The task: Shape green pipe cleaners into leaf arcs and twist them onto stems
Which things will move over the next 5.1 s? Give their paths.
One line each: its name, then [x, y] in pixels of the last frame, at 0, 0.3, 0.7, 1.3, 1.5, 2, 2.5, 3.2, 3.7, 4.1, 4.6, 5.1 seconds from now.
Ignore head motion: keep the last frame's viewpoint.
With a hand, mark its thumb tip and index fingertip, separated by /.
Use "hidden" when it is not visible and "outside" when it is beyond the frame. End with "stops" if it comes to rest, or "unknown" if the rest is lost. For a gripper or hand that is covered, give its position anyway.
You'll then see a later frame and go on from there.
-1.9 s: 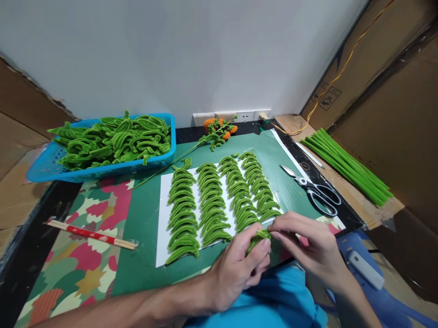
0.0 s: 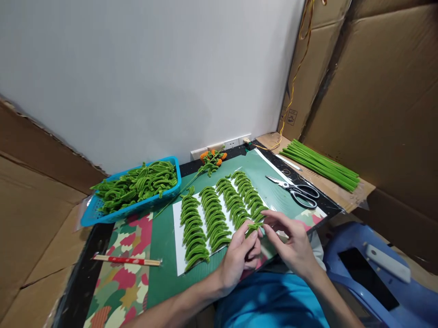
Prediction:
green pipe cleaner leaf: [254, 229] [250, 230] [250, 235] [252, 237] [252, 237] [251, 237] [255, 238] [254, 240] [255, 237] [265, 238] [263, 239] [260, 242]
left hand: [257, 229]/[258, 235] [258, 231]/[258, 238] [258, 232]/[256, 239] [264, 234]/[261, 233] [264, 235]/[263, 239] [261, 233]/[260, 236] [268, 236]/[267, 235] [268, 238]/[265, 237] [268, 236]/[267, 235] [275, 242]/[277, 250] [271, 239]/[276, 242] [274, 243]/[269, 241]
right hand: [265, 227]/[259, 218] [261, 231]/[259, 235] [263, 239]/[262, 247] [268, 241]/[270, 250] [269, 242]/[270, 250] [268, 243]/[271, 252] [268, 242]/[273, 249] [268, 232]/[268, 241] [267, 232]/[272, 244] [271, 230]/[278, 242] [269, 232]/[276, 242] [270, 234]/[275, 248]

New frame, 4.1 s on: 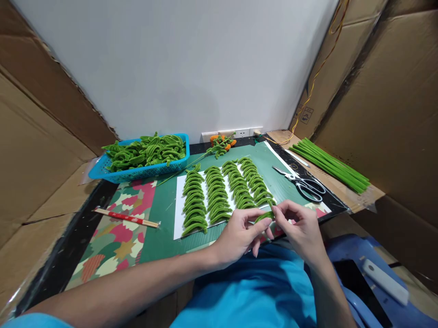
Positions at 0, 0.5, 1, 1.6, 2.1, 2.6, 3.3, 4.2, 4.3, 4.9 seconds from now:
green pipe cleaner leaf: [264, 216] [262, 216] [258, 218] [255, 209] [252, 212] [254, 215] [258, 220] [263, 215] [266, 217] [270, 219]
left hand: [275, 219]/[275, 230] [271, 216]/[274, 223] [274, 218]/[268, 220] [271, 213]/[262, 214] [277, 220]/[264, 218] [277, 222]/[269, 222] [268, 230]/[272, 229] [265, 233]/[270, 236] [265, 230]/[270, 234] [270, 230]/[267, 239]
right hand: [272, 208]/[277, 222] [270, 209]/[275, 222] [270, 211]/[274, 226] [278, 212]/[267, 203] [275, 223]/[267, 219] [280, 224]/[272, 222] [274, 219]/[277, 235] [272, 210]/[283, 235] stops

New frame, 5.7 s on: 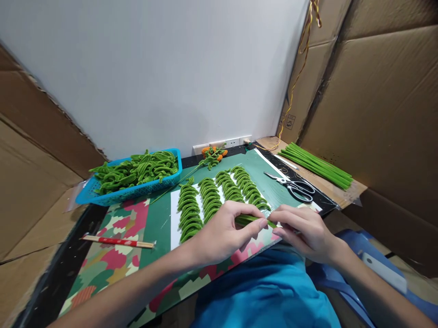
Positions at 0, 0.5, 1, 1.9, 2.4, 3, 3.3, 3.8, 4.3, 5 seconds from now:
green pipe cleaner leaf: [252, 220] [266, 220] [252, 223] [253, 227] [260, 220] [253, 231] [252, 223] [269, 210] stops
left hand: [271, 222]/[267, 232] [259, 236]/[272, 229] [270, 225]/[269, 228] [272, 231]/[270, 236] [264, 223]/[265, 225] [270, 230]/[264, 236] [267, 221]/[264, 228] [275, 222]/[274, 232] [276, 222]/[266, 231] [276, 219]/[273, 239]
right hand: [276, 232]/[269, 226] [267, 211]/[277, 235] [273, 222]/[273, 230] [272, 225]/[280, 241] [268, 213]/[274, 231] [269, 220]/[272, 237] [269, 214]/[270, 229] [269, 204]/[269, 216] [273, 207]/[264, 196] [268, 209]/[265, 192]

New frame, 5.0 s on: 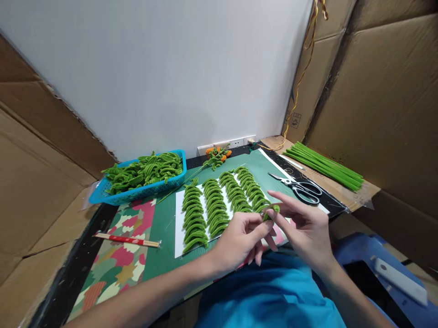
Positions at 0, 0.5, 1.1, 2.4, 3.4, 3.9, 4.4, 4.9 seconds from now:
green pipe cleaner leaf: [270, 212] [273, 233] [276, 235] [266, 220] [251, 228] [245, 232] [247, 234] [250, 233]
left hand: [278, 222]/[276, 242] [275, 237]/[276, 268] [278, 241]/[275, 265] [272, 231]/[256, 245] [240, 229]/[233, 237] [237, 198]/[219, 211] [237, 209]/[226, 219] [242, 239]/[238, 239]
right hand: [270, 212]/[267, 194] [282, 230]/[273, 225] [281, 230]/[273, 225] [281, 222]/[272, 213] [256, 231]/[254, 230] [254, 230]/[251, 234] [251, 234]/[245, 232] [253, 237]/[251, 238]

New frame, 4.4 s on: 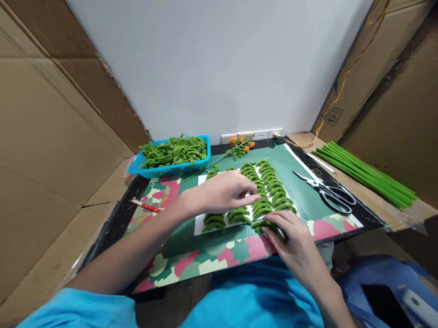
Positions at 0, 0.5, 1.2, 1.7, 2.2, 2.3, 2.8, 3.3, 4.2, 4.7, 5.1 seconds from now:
green pipe cleaner leaf: [264, 225] [267, 225] [270, 227] [271, 229] [274, 225] [275, 226] [281, 225] [283, 213] stops
left hand: [258, 199]/[246, 207] [258, 229]/[253, 228] [253, 227]/[249, 233] [262, 236]/[251, 233] [265, 232]/[255, 235] [265, 233]/[257, 236] [275, 238]/[270, 227] [278, 249]/[274, 244] [278, 249]/[275, 247] [280, 242]/[280, 245] [282, 245]/[282, 247]
right hand: [268, 227]/[262, 223] [269, 230]/[267, 230] [276, 227]/[275, 233] [274, 228]/[274, 232] [275, 228]/[268, 227] [276, 228]/[268, 228] [286, 224]/[279, 225] [294, 212]/[288, 211] [296, 208]/[292, 205] [302, 202]/[297, 201] [311, 202]/[305, 200]

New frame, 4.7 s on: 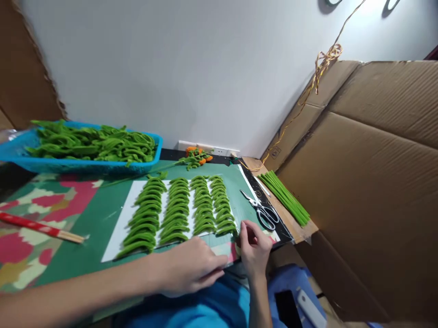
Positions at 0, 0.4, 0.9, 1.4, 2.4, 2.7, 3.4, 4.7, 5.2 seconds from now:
small green pipe cleaner scrap: [163, 175] [163, 175] [163, 175] [163, 175] [163, 175] [163, 175] hidden [191, 165] hidden
left hand: [219, 269]/[218, 272] [220, 272]/[220, 275] [216, 289]/[215, 283] [219, 291]/[213, 286] [195, 194]/[190, 197] [163, 172]/[172, 175] [159, 183]/[165, 180] [187, 167]/[186, 167] [227, 223]/[226, 220]
right hand: [245, 226]/[242, 225] [252, 226]/[248, 224] [277, 224]/[277, 222] [284, 221]/[284, 215] [281, 221]/[278, 216] [284, 222]/[281, 216] [288, 221]/[284, 216] [291, 224]/[286, 218] [246, 244]/[243, 225]

